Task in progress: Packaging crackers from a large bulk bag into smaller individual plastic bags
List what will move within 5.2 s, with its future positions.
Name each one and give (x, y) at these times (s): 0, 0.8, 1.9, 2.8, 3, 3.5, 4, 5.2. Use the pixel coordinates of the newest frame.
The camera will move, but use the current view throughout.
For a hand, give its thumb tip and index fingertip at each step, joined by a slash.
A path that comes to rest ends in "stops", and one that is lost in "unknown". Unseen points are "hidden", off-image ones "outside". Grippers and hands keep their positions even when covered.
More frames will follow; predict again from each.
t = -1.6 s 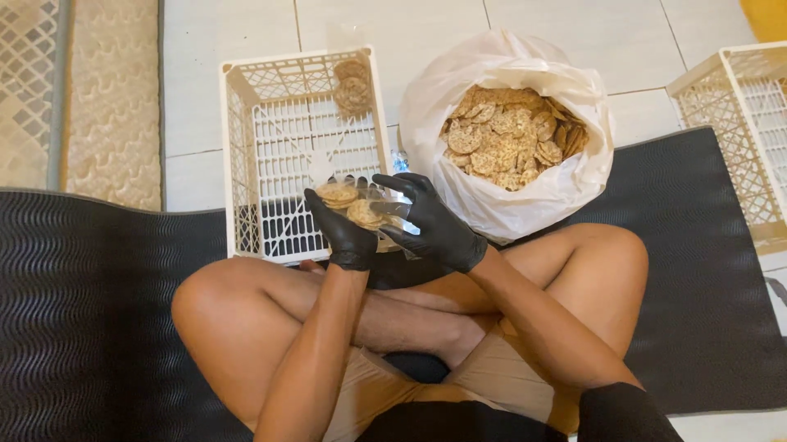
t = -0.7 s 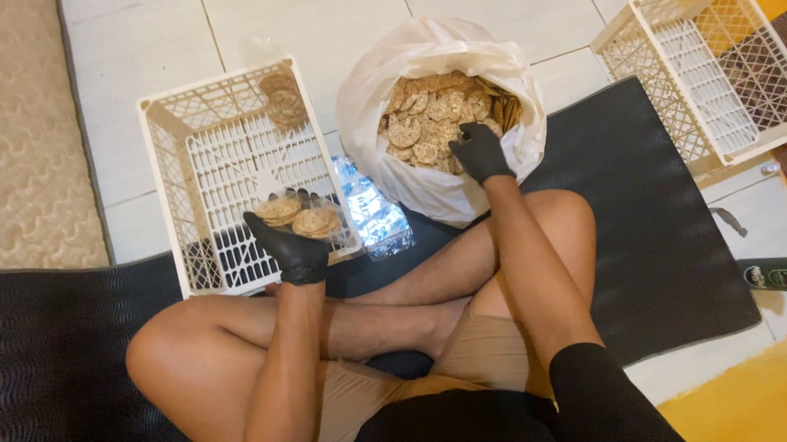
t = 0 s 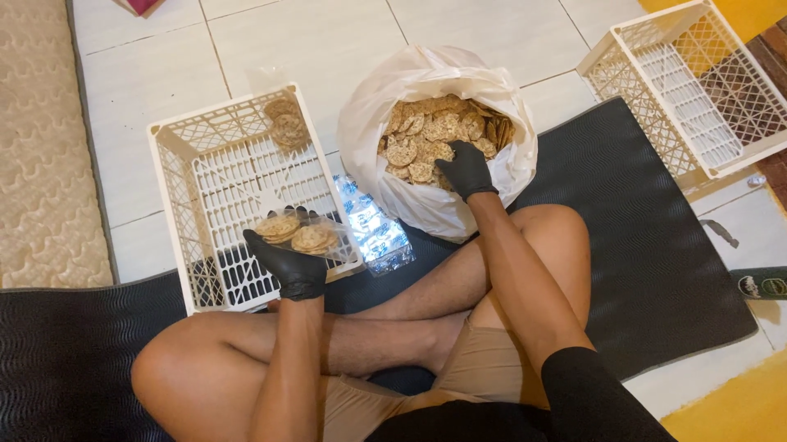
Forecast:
single round cracker: hidden (440, 152) (336, 235) (322, 231) (332, 247) (318, 252) (313, 245) hidden
left hand: (243, 233)/(273, 211) (243, 232)/(275, 212) (228, 239)/(261, 213) (249, 230)/(278, 210) (241, 235)/(267, 211) (252, 223)/(283, 204) (254, 231)/(285, 210) (260, 231)/(294, 214)
right hand: (434, 158)/(448, 143) (437, 154)/(439, 147) (351, 237)/(348, 230) (342, 230)/(343, 233) (345, 239)/(338, 240) (334, 250)/(330, 250) (332, 247)/(332, 241) (337, 242)/(336, 233)

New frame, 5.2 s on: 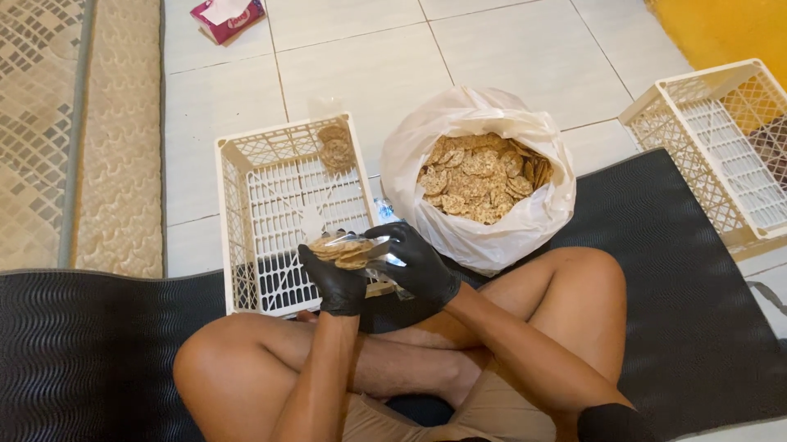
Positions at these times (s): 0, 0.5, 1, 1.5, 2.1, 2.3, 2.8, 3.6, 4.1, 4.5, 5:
left hand: (297, 244)/(329, 232) (296, 244)/(327, 232) (300, 250)/(323, 232) (300, 232)/(326, 223) (306, 230)/(334, 220) (301, 232)/(327, 219) (300, 239)/(330, 223) (300, 242)/(334, 226) (301, 237)/(337, 223) (291, 235)/(326, 223) (288, 237)/(320, 225)
right hand: (368, 262)/(369, 253) (365, 266)/(362, 245) (363, 271)/(359, 244) (366, 259)/(361, 243) (359, 263)/(356, 240) (361, 262)/(357, 240) (359, 274)/(349, 250) (355, 273)/(346, 254) (355, 274)/(344, 251) (374, 245)/(374, 254) (380, 248)/(363, 247)

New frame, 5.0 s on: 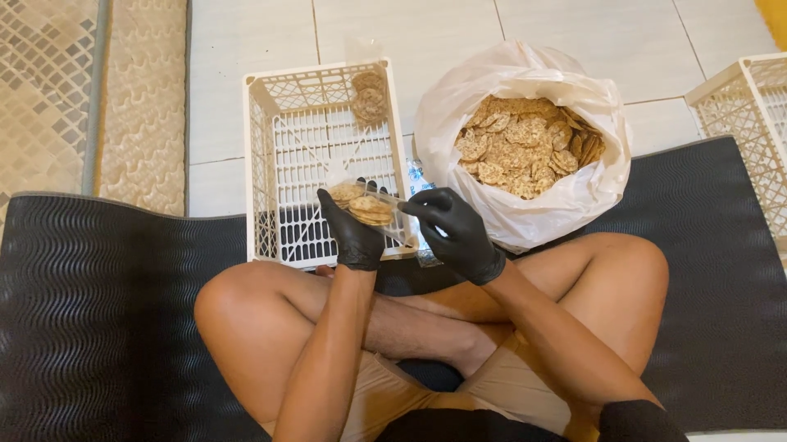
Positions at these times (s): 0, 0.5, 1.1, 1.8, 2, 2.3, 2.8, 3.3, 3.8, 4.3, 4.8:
handful of round crackers: hidden hidden hidden (580, 144) (582, 144) (588, 138) (580, 111) (566, 114) (524, 130) (515, 136) (511, 132)
left hand: (317, 190)/(349, 181) (319, 189)/(355, 185) (314, 193)/(347, 187) (314, 197)/(345, 189) (317, 197)/(348, 189) (319, 194)/(349, 187) (325, 200)/(353, 190) (328, 201)/(353, 196) (321, 203)/(351, 190) (308, 206)/(336, 191) (295, 203)/(321, 187)
right hand: (419, 212)/(402, 209) (501, 158)/(490, 148) (563, 152)/(566, 143) (571, 154)/(592, 154) (582, 149)/(592, 145) (580, 132)/(597, 123) (582, 127)/(585, 93) (565, 120)/(571, 97) (522, 147)/(527, 127) (511, 159)/(531, 122) (512, 154)/(523, 125)

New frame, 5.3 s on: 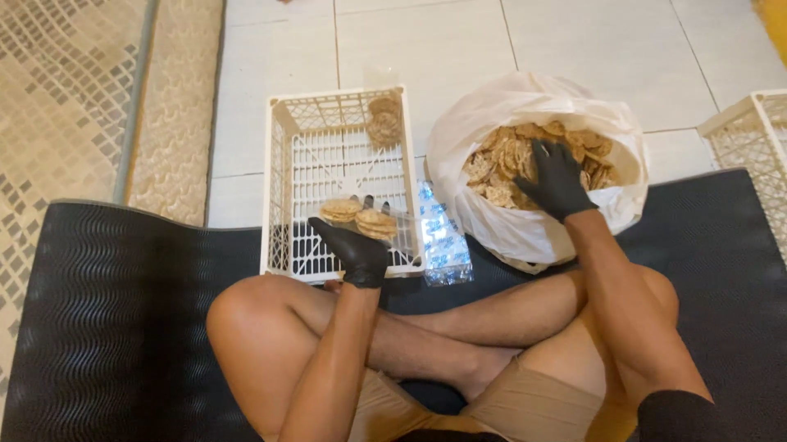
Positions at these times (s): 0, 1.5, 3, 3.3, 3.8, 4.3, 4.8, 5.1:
small clear bag of crackers: (362, 217) (410, 216) (389, 171) (382, 137) (387, 128) stops
handful of round crackers: (520, 157) (550, 167) stops
left hand: (308, 217)/(337, 203) (429, 217)/(414, 197) (407, 184)/(387, 170) (393, 155)/(378, 148) (386, 158)/(371, 143) (396, 162)/(360, 124) (406, 152)/(373, 118) (410, 149)/(376, 115)
right hand: (514, 184)/(529, 142) (422, 173)/(426, 164) (404, 148)/(404, 149) (393, 105)/(393, 109) (395, 100)/(395, 103) (400, 93)/(398, 93) (403, 87)/(400, 89) (398, 86)/(400, 87)

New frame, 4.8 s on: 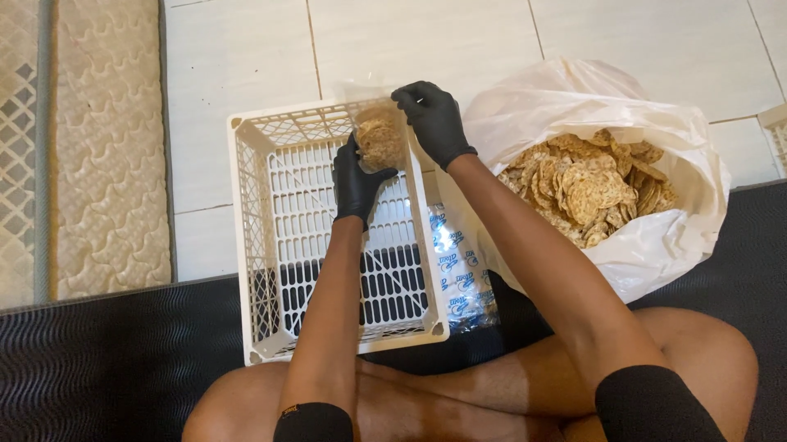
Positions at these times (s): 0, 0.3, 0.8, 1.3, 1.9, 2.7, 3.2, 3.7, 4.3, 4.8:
small clear bag of crackers: (380, 140) (382, 138) (380, 140) (395, 155) stops
left hand: (405, 170)/(360, 129) (410, 165)/(363, 123) (409, 176)/(355, 125) (369, 121)/(315, 89) (477, 303)/(437, 242) (471, 304)/(437, 242) (471, 306)/(435, 244) (474, 305)/(437, 244) (470, 299)/(435, 237) (467, 291)/(435, 232)
right hand: (398, 94)/(394, 96) (391, 94)/(394, 95) (420, 116)/(421, 106) (461, 283)/(453, 286) (485, 289)/(482, 294) (443, 303)/(443, 312) (451, 310)/(451, 313) (456, 316)/(455, 311) (466, 310)/(458, 296) (473, 337)/(464, 315)

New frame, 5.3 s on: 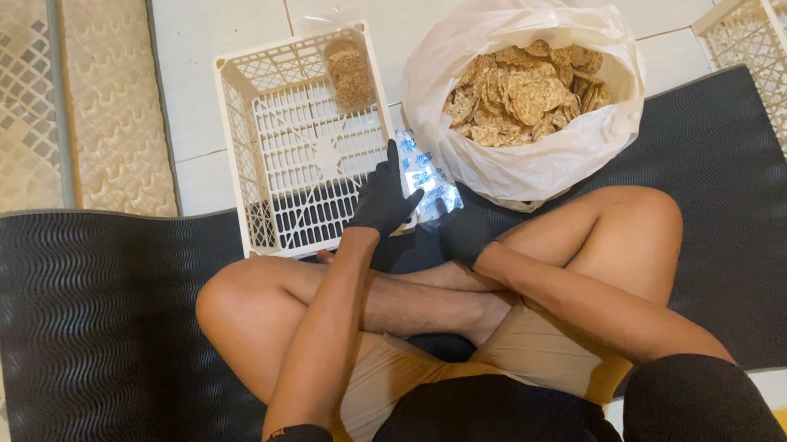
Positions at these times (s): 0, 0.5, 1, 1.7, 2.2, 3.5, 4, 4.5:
empty small clear plastic bag: hidden hidden hidden hidden (432, 214) (447, 217) (426, 229) (345, 128)
left hand: (422, 190)/(389, 142) (426, 193)/(393, 148) (422, 190)/(388, 143) (422, 196)/(389, 147) (423, 196)/(389, 148) (442, 198)/(434, 185) (425, 179)/(426, 183) (327, 125)/(329, 121)
right hand: (429, 217)/(443, 218) (431, 216)/(443, 219) (426, 216)/(437, 218) (425, 211)/(436, 213) (434, 215)/(441, 216) (441, 182)/(443, 177) (443, 256)/(454, 243) (479, 143)/(472, 145)

